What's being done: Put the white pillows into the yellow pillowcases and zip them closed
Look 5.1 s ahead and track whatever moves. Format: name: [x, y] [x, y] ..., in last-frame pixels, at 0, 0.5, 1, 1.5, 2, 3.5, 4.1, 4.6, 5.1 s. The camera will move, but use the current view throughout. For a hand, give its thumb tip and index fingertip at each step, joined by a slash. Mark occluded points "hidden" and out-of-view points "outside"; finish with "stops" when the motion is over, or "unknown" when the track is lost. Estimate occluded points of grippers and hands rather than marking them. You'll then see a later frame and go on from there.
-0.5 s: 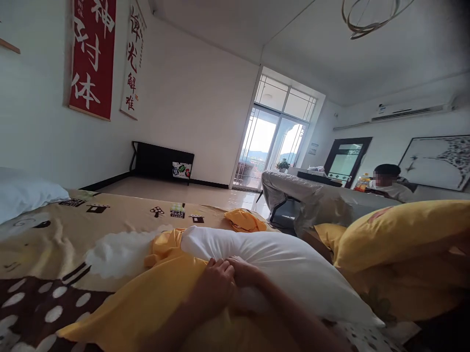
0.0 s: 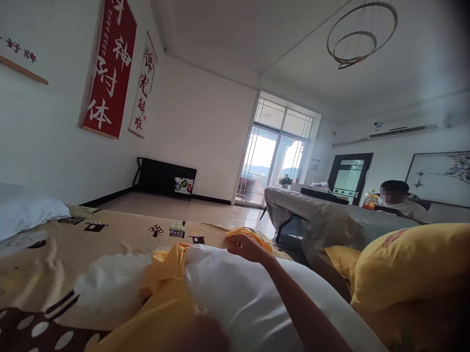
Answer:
white pillow: [268, 298] [276, 287] [314, 311] [312, 312] [311, 312] [295, 309] [293, 319] [292, 329] [283, 330]
yellow pillowcase: [165, 303] [158, 279] [152, 295] [176, 289] [179, 282] [175, 303] [181, 302] [183, 289] [169, 295]
left hand: outside [203, 295]/[209, 290] [172, 254]/[183, 242] [255, 272]/[256, 269] [246, 281]/[245, 280] [252, 345]/[253, 331] [196, 347]/outside [197, 315]/[198, 329] outside
right hand: [229, 253]/[225, 241] [216, 260]/[215, 249] [218, 340]/[209, 284] unknown

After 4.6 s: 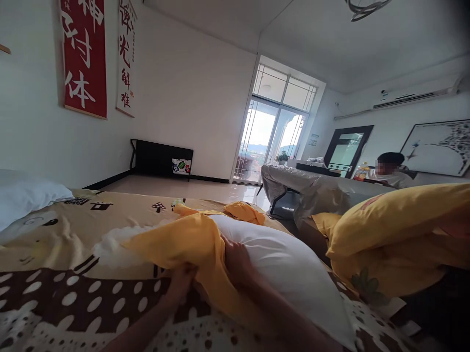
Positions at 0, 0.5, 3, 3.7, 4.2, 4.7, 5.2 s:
white pillow: [275, 269] [268, 271] [271, 256] stops
yellow pillowcase: [187, 249] [177, 254] [198, 246] [198, 254] [193, 254] [200, 256] [201, 257]
left hand: [200, 266]/[202, 275] [210, 300]/[212, 310] [169, 230]/[171, 228] [160, 230]/[163, 228] [144, 225]/[140, 231] [172, 229]/[174, 229] [167, 226]/[165, 235]
right hand: [225, 247]/[220, 234] [207, 252]/[203, 243] [185, 227]/[186, 238] [179, 232]/[173, 236] [178, 231]/[175, 236] [175, 229]/[170, 229] [179, 231]/[175, 236]

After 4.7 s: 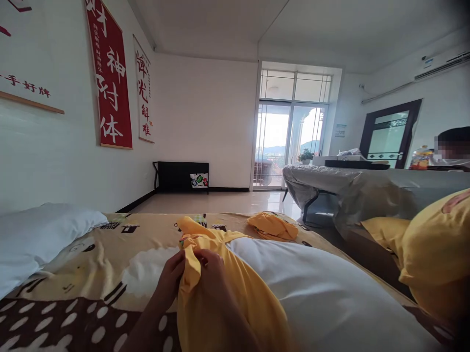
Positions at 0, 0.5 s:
left hand: [190, 255]/[193, 254] [185, 252]/[183, 262]
right hand: [193, 256]/[187, 255] [197, 257]/[194, 263]

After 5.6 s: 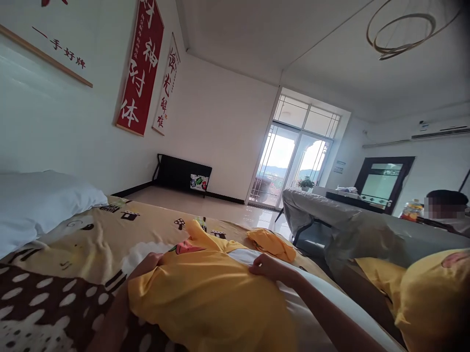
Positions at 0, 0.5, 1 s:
yellow pillowcase: [213, 288] [192, 290] [189, 282]
right hand: [250, 269]/[257, 275] [191, 246]/[183, 241] [189, 235]/[190, 236]

